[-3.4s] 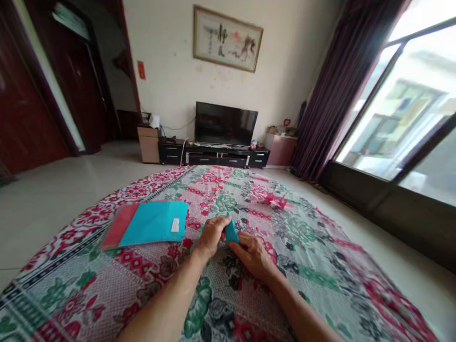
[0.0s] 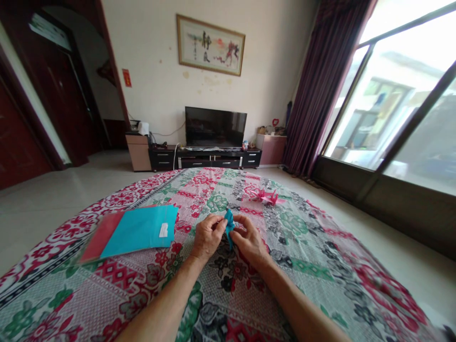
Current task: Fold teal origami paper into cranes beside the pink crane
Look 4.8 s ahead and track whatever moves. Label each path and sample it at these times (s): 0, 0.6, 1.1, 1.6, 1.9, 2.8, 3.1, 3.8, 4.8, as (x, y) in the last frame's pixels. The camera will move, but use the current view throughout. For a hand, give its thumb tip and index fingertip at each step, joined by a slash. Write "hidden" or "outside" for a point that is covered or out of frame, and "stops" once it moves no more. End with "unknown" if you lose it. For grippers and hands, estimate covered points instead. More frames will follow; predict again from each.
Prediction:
folded teal origami paper: (229, 224) (228, 220) (223, 216) (223, 217) (224, 215) (226, 216) (229, 214) (228, 220) (232, 220)
left hand: (226, 221)/(228, 222) (225, 219)/(225, 221) (219, 216)/(218, 219) (220, 216)/(218, 219) (221, 214)/(222, 217) (223, 218)/(225, 223) (227, 219)/(229, 220) (225, 220)/(229, 220) (226, 223)/(230, 224)
right hand: (230, 232)/(233, 219) (232, 221)/(232, 216) (237, 227)/(233, 218) (233, 226)/(231, 218) stops

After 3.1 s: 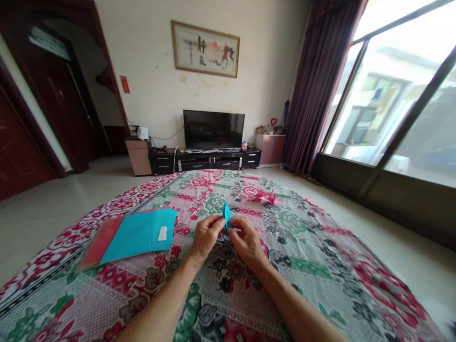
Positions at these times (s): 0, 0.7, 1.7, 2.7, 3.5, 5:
left hand: (224, 220)/(227, 221) (223, 221)/(227, 221) (224, 224)/(228, 225) (222, 221)/(228, 219) (224, 219)/(226, 218) (229, 226)/(234, 229)

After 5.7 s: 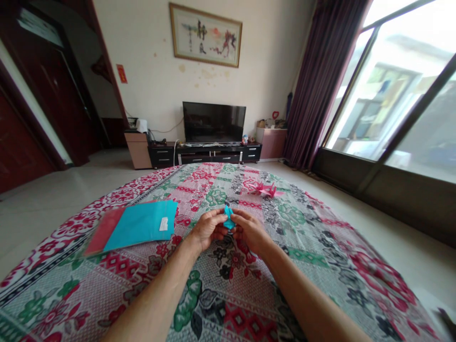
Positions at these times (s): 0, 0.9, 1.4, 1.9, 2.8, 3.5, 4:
folded teal origami paper: (228, 218) (234, 214) (240, 209) stops
pink origami crane: (269, 190) (269, 190) (269, 190) (271, 191) (284, 191) stops
left hand: (229, 217)/(230, 212) (232, 217)/(232, 205) (238, 211)/(238, 201) stops
right hand: (231, 215)/(230, 212) (253, 210)/(250, 204) (265, 203)/(266, 197) (265, 201)/(266, 197) (289, 198)/(289, 194) stops

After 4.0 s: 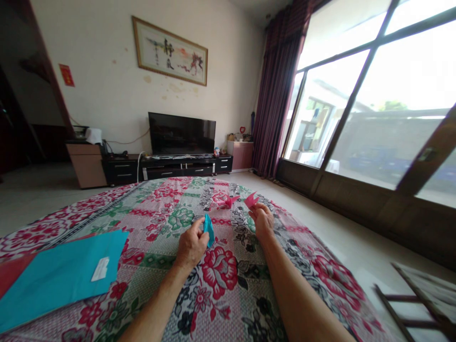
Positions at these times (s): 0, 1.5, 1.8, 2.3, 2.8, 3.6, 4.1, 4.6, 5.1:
folded teal origami paper: (209, 229) (198, 223) (198, 222) (198, 223) (200, 222) (194, 229) (185, 238) (180, 235) (179, 234)
pink origami crane: (251, 200) (243, 205) (239, 206) stops
left hand: (205, 232)/(205, 220) (197, 221)/(196, 214) (196, 221)/(194, 214) (197, 222)/(196, 214) (198, 222)/(197, 214) (193, 232)/(192, 219) (184, 239)/(186, 228) (180, 236)/(181, 224) (178, 236)/(180, 226)
right hand: (256, 210)/(256, 206) (244, 215)/(239, 207) (242, 217)/(237, 209) (243, 217)/(237, 210) (243, 217)/(237, 212) (196, 235)/(196, 238) (190, 249)/(187, 244) (179, 255)/(181, 238) (178, 253)/(179, 237)

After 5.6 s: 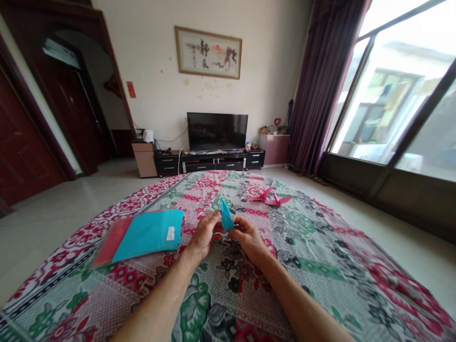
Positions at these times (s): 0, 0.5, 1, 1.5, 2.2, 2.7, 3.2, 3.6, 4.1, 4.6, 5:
left hand: (222, 214)/(225, 213) (229, 225)/(228, 212) (226, 223)/(227, 211) (227, 224)/(228, 212) (226, 224)/(226, 213) (228, 222)/(223, 211) (227, 218)/(229, 219) (224, 217)/(227, 217) (229, 219)/(232, 215) (228, 220)/(234, 217) (226, 218)/(230, 214)
right hand: (229, 231)/(228, 222) (236, 220)/(230, 220) (233, 224)/(232, 222) (232, 224)/(229, 222) (234, 222)/(231, 218) (234, 222)/(233, 219) (232, 223)/(232, 218) (232, 223)/(236, 211) (233, 223)/(232, 212) (234, 220)/(234, 223) (235, 220)/(236, 224)

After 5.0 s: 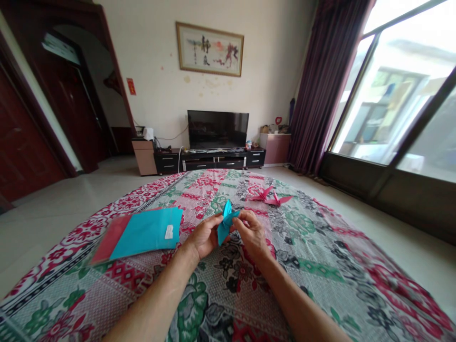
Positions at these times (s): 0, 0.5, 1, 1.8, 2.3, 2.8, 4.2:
folded teal origami paper: (227, 221) (220, 222) (225, 221) (233, 217) (237, 219) (238, 219) (230, 218)
left hand: (225, 217)/(230, 213) (221, 215)/(223, 213) (226, 216)/(227, 216) (230, 226)/(231, 213) (233, 228)/(235, 218) (229, 225)/(231, 224) (227, 221)/(226, 223)
right hand: (235, 220)/(235, 223) (229, 228)/(226, 231) (229, 226)/(228, 218) (238, 215)/(234, 219) (240, 215)/(238, 219) (242, 214)/(241, 217) (233, 222)/(231, 215)

